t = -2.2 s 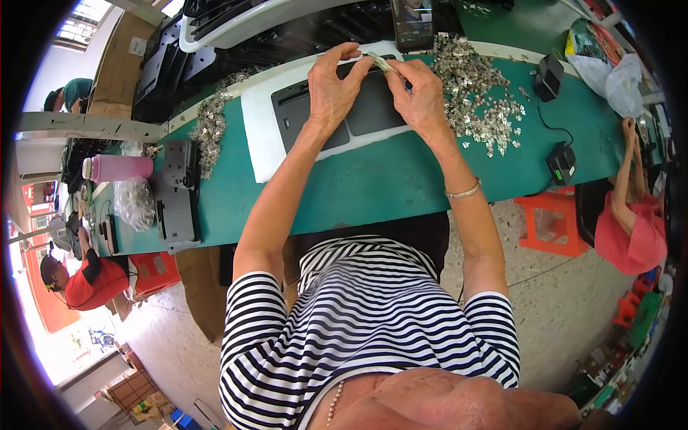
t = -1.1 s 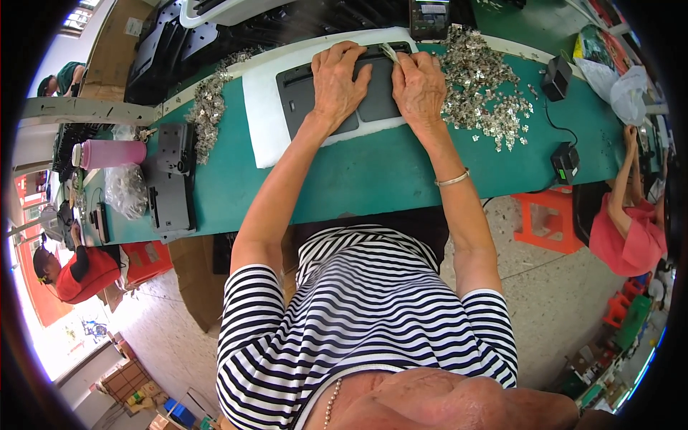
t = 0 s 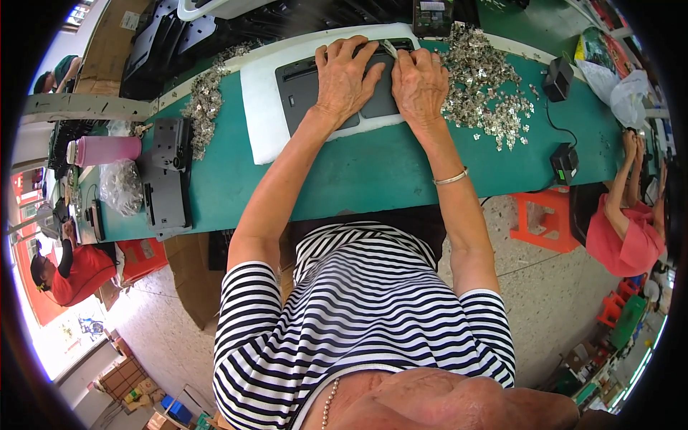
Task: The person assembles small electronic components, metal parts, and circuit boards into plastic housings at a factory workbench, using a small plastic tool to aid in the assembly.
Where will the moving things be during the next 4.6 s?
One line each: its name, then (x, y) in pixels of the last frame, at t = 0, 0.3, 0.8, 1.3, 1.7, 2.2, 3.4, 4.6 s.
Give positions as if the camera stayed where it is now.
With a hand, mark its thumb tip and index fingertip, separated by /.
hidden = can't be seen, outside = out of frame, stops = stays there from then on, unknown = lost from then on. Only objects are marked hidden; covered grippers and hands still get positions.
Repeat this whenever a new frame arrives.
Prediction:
small cream-colored plastic tool: (391, 51) (392, 50) (389, 50) (390, 52) (389, 51) (390, 52) (391, 33) (419, 31)
left hand: (379, 67)/(375, 45) (380, 68)/(381, 42) (378, 48)/(374, 39) (376, 48)/(377, 44) (374, 49)/(375, 45) (375, 47)/(373, 41) (366, 58)/(366, 51) (370, 51)/(368, 37)
right hand: (400, 61)/(401, 59) (401, 63)/(403, 60) (400, 65)/(402, 60) (399, 63)/(400, 57) (397, 69)/(402, 62) (401, 69)/(404, 64) (394, 39)/(399, 38) (404, 35)/(408, 38)

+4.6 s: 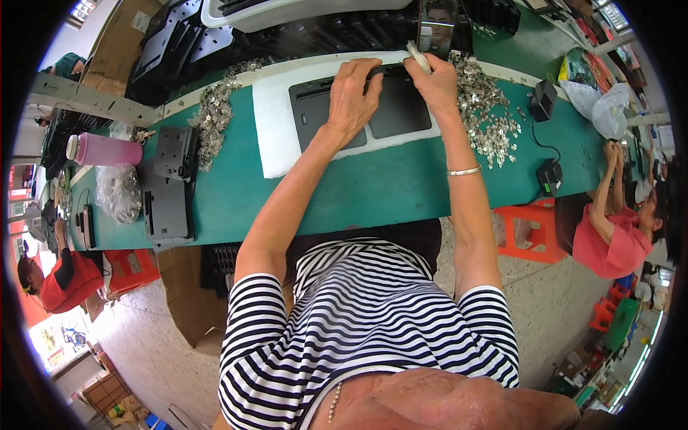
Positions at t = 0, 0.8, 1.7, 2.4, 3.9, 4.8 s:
small cream-colored plastic tool: (420, 59) (419, 68) (423, 83) (420, 82) (428, 81) (427, 80)
left hand: (378, 76)/(376, 63) (393, 73)/(394, 67) (374, 69)/(374, 63) stops
right hand: (407, 62)/(410, 65) (403, 68)/(399, 72) (410, 83)/(411, 92) (406, 85)/(406, 91) (416, 80)/(411, 88) (415, 79)/(409, 84)

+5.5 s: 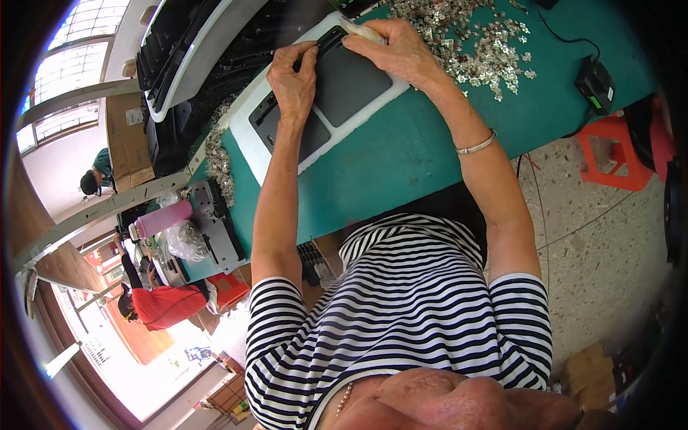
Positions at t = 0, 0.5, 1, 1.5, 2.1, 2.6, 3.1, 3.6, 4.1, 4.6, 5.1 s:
small cream-colored plastic tool: (363, 32) (363, 33) (363, 34) (362, 34) (362, 35) (365, 32) (368, 32) (369, 33) (368, 30) (351, 35) (347, 37)
left hand: (313, 49)/(312, 43) (313, 51)/(310, 45) (309, 50)/(307, 44) (307, 48)/(306, 42) (312, 50)/(309, 43) (316, 51)/(313, 43) (323, 67)/(317, 50) (331, 65)/(317, 47) (326, 48)/(317, 40) stops
right hand: (344, 43)/(353, 46) (343, 44)/(354, 50) (342, 46)/(349, 47) (342, 46)/(349, 47) (342, 44)/(352, 50) (345, 44)/(358, 50) (347, 43)/(361, 50) (349, 43)/(356, 51) (350, 44)/(369, 54) (359, 37)/(353, 32) (353, 38)/(353, 30)

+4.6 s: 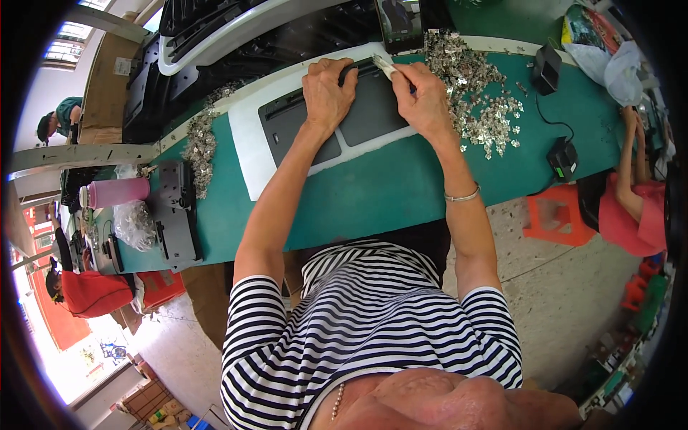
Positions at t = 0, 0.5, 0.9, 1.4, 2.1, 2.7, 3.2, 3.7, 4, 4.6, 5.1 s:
small cream-colored plastic tool: (388, 69) (379, 68) (372, 67) (376, 64) (369, 70) stops
right hand: (396, 73)/(389, 66) (384, 71)/(386, 64) (378, 70)/(383, 65) (385, 71)/(390, 70) (373, 71)/(381, 69) stops

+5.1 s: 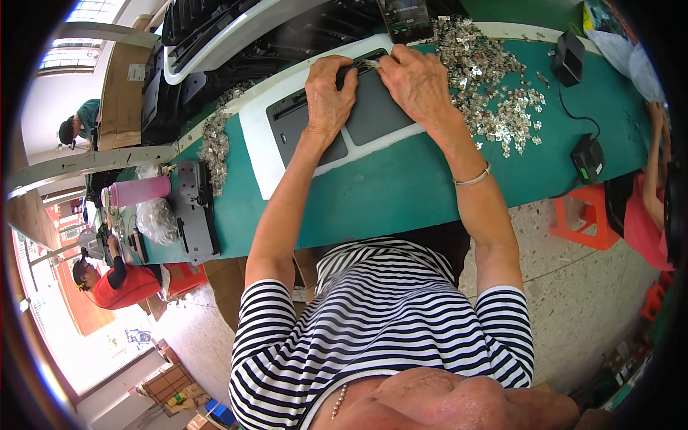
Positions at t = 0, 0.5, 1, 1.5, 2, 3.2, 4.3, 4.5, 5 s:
left hand: (352, 70)/(348, 61) (354, 68)/(349, 61) (352, 66)/(349, 60) (348, 66)/(346, 59) (345, 65)/(345, 59) (353, 72)/(355, 66) (357, 76)/(357, 68) (365, 80)/(357, 67) (370, 85)/(360, 67)
right hand: (383, 68)/(391, 67) (382, 70)/(389, 68) (383, 73)/(386, 71) (380, 69)/(386, 70) (380, 70)/(385, 69) (383, 66)/(393, 66) (383, 67)/(391, 65) (396, 58)/(403, 60) (387, 61)/(391, 60)

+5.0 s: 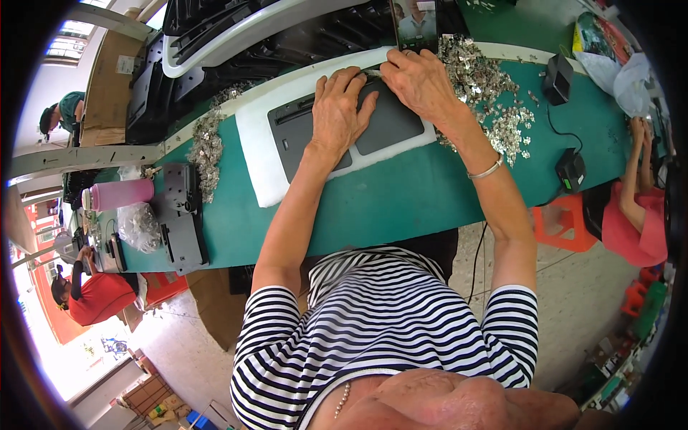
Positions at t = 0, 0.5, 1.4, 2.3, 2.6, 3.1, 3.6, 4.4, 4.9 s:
small cream-colored plastic tool: (375, 73) (374, 77) (397, 80) (384, 76) (383, 78) (394, 72) (392, 78) (383, 77) (377, 79)
right hand: (391, 73)/(396, 72) (382, 80)/(390, 77) (399, 83)/(405, 79) (392, 79)/(400, 78) (384, 80)/(393, 77) (396, 74)/(406, 70) (393, 78)/(402, 79) (385, 79)/(397, 78) (379, 81)/(392, 82)

